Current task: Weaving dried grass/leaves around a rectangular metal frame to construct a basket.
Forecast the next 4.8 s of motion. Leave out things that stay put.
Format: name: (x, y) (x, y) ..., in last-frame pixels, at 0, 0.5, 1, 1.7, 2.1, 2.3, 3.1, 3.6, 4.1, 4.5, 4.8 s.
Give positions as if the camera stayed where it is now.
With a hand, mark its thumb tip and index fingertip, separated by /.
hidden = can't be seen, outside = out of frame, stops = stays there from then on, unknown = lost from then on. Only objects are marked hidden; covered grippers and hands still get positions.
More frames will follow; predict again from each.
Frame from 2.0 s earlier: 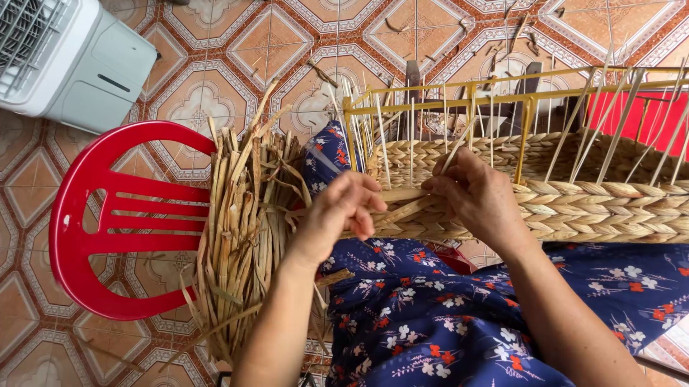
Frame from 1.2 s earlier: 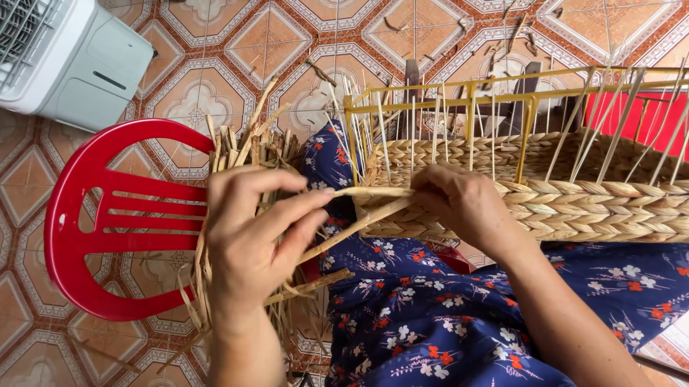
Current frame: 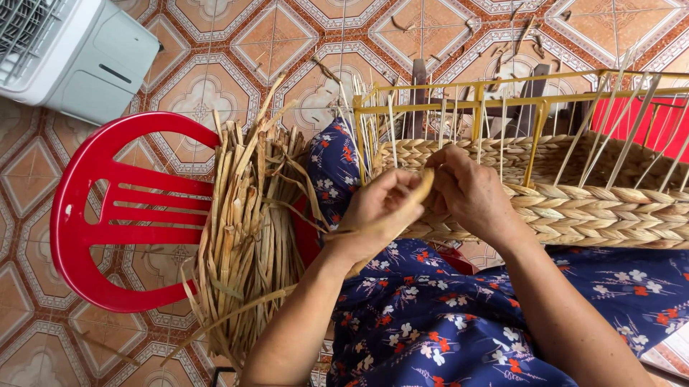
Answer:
woven basket on rectangular metal frame: (527, 174) (525, 172) (507, 175) (489, 174) (501, 172) (507, 170) (518, 173) stops
dried grass strand with thin curled tail: (396, 213) (374, 164) (356, 197) (339, 192) (339, 192) (339, 192) (326, 196) (314, 192) (330, 230) (339, 234) hidden
thick pale dried grass strand: (366, 260) (380, 244) (381, 246) (382, 241) (382, 241) (382, 241) (382, 241) (377, 265) (360, 194) (353, 129) (332, 139)
long tan dried grass strand: hidden hidden hidden (237, 148) (142, 184) (128, 220) (285, 213) (278, 227) (288, 240) (266, 246) (274, 258)
left hand: (415, 199)/(423, 189) (372, 185)/(340, 132) (330, 199)/(332, 190) (256, 146)/(247, 144) outside/(28, 75) (84, 124)/(96, 95) (419, 198)/(417, 180) (420, 219)/(407, 178) (333, 198)/(344, 206) (389, 173)/(404, 159) (383, 170)/(403, 165)
right hand: (436, 171)/(432, 166) (422, 183)/(416, 180) (429, 181)/(435, 173) (464, 178)/(457, 165) (484, 165)/(477, 156) (463, 173)/(455, 160) (450, 218)/(451, 208) (430, 167)/(438, 174) (411, 200)/(405, 175) (417, 180)/(416, 170) (412, 176)/(409, 166)

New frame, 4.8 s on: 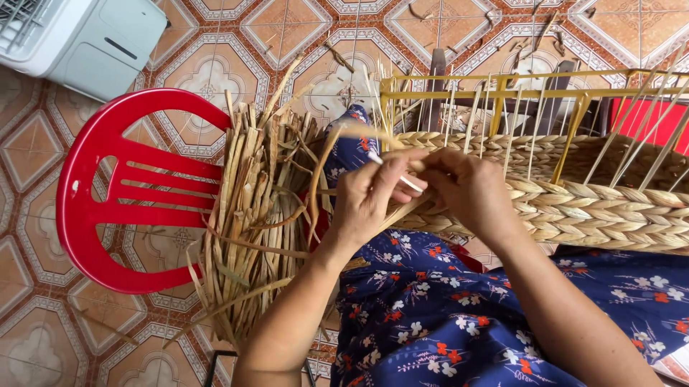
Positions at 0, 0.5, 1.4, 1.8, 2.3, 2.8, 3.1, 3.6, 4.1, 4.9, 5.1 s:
thick pale dried grass strand: (344, 131) (320, 195) (375, 197) (368, 205) (353, 212) (383, 194) (339, 192) (371, 108) (385, 130) (314, 174) (300, 168)
long tan dried grass strand: (280, 252) (277, 254) (341, 114) (341, 160) (364, 178) (339, 186) (323, 198) (347, 207) (353, 218) (345, 211) (345, 211)
left hand: (399, 165)/(418, 161) (398, 216)/(385, 170) (393, 154)/(401, 159) (375, 174)/(355, 134) (354, 179)/(346, 174) (375, 207)/(365, 186) (316, 206)/(333, 205) (367, 160)/(378, 151) (380, 161)/(391, 153) (241, 160)/(255, 160) (256, 169)/(261, 184)
right hand: (426, 173)/(422, 163) (422, 172)/(432, 165) (424, 163)/(424, 160) (395, 180)/(394, 168) (401, 168)/(406, 159) (409, 173)/(410, 169) (378, 192)/(378, 177) (394, 165)/(404, 155) (392, 175)/(392, 177) (520, 177)/(510, 165) (490, 180)/(482, 164)

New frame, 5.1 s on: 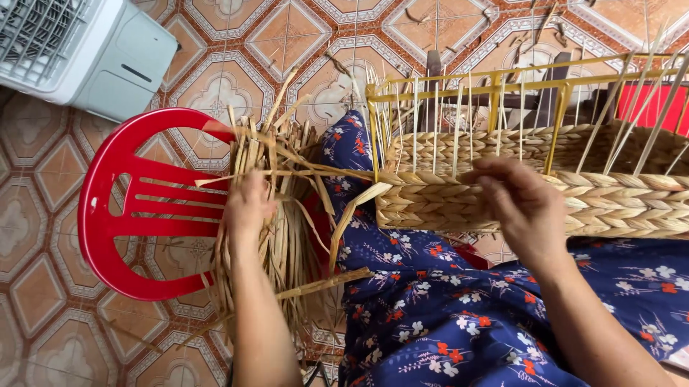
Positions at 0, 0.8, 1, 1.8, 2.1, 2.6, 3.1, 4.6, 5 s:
woven basket on rectangular metal frame: (536, 163) (525, 169) (539, 161) (566, 127) (524, 170) (529, 157) (519, 162) (531, 163) (510, 158)
thick pale dried grass strand: (301, 173) (301, 173) (301, 173) (301, 173) (301, 173) (535, 266) (525, 266) hidden hidden
long tan dried grass strand: (347, 215) (347, 215) (347, 215) (347, 215) (347, 215) (469, 246) (503, 253) (495, 195) (553, 200)
left hand: (259, 176)/(264, 190) (369, 180)/(369, 173) (367, 180)/(366, 182) (336, 116)/(366, 93) (370, 199)/(375, 169) (492, 203)/(509, 194) outside (627, 176)/(652, 213) (651, 171)/(647, 159)
right hand: (484, 179)/(476, 163) (378, 175)/(383, 166) (370, 171)/(379, 161) outside outside outside outside (648, 208)/(663, 175) (681, 191)/(681, 171)

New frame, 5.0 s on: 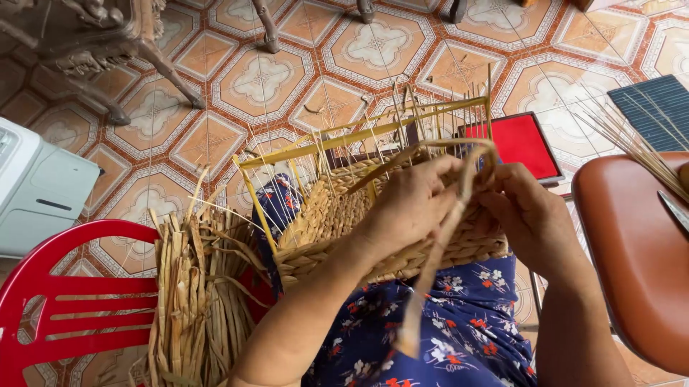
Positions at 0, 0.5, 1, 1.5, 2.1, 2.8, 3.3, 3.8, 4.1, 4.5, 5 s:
long tan dried grass strand: (452, 220) (405, 291) (414, 284) (433, 219) (468, 142) (336, 219) (411, 223) (413, 234) (339, 277) (351, 331) (385, 300)
left hand: (462, 188)/(464, 179) (414, 202)/(393, 121) (406, 227)/(406, 226) (414, 242)/(419, 216) (444, 193)/(440, 176) (404, 239)/(392, 234) (417, 272)/(389, 232) (389, 256)/(402, 238) (376, 203)/(399, 187) (443, 228)/(438, 224) (387, 234)/(386, 229)
right hand: (486, 197)/(480, 183) (465, 201)/(458, 180) (470, 190)/(475, 185) (487, 194)/(479, 172) (468, 197)/(467, 187) (451, 201)/(457, 195) (465, 186)/(466, 178) (438, 230)/(428, 205) (442, 209)/(442, 199) (445, 205)/(443, 198) (434, 216)/(429, 202)

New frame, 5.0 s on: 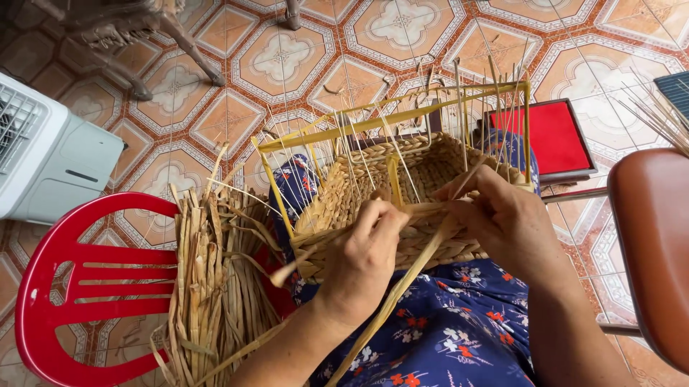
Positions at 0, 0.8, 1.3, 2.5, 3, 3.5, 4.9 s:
long tan dried grass strand: (398, 290) (422, 221) (446, 230) (406, 217) (395, 227) hidden (390, 241)
left hand: (403, 224)/(402, 219) (405, 243)/(416, 215) (425, 206)/(429, 180) (395, 248)/(387, 235) (377, 221)/(387, 218) (392, 191)/(386, 186) (379, 262)/(365, 251)
right hand: (454, 207)/(450, 193) (474, 193)/(469, 182) (449, 200)/(444, 190) (444, 213)/(432, 193) (422, 202)/(429, 187) (411, 203)/(414, 200) (434, 218)/(433, 209)

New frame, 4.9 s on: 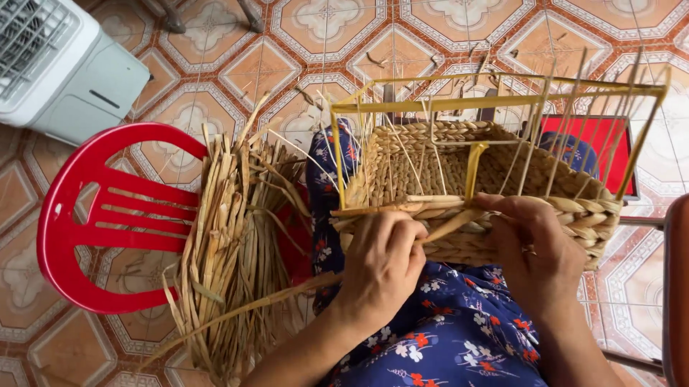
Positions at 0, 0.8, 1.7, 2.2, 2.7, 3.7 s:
woven basket on rectangular metal frame: (479, 177) (481, 175) (483, 174) (485, 172) (483, 169) (493, 172)
long tan dried grass strand: (447, 228) (414, 275) (420, 158) (432, 184) (347, 203) (450, 200)
left hand: (428, 247)/(419, 233) (395, 223)/(377, 218) (415, 181)/(445, 193) (467, 234)/(469, 217) (443, 245)/(415, 205) (449, 227)/(440, 225)
right hand: (499, 213)/(504, 205) (511, 217)/(516, 200) (474, 205)/(476, 189) (473, 196)/(471, 183) (479, 184)/(482, 173) (462, 192)/(463, 179)

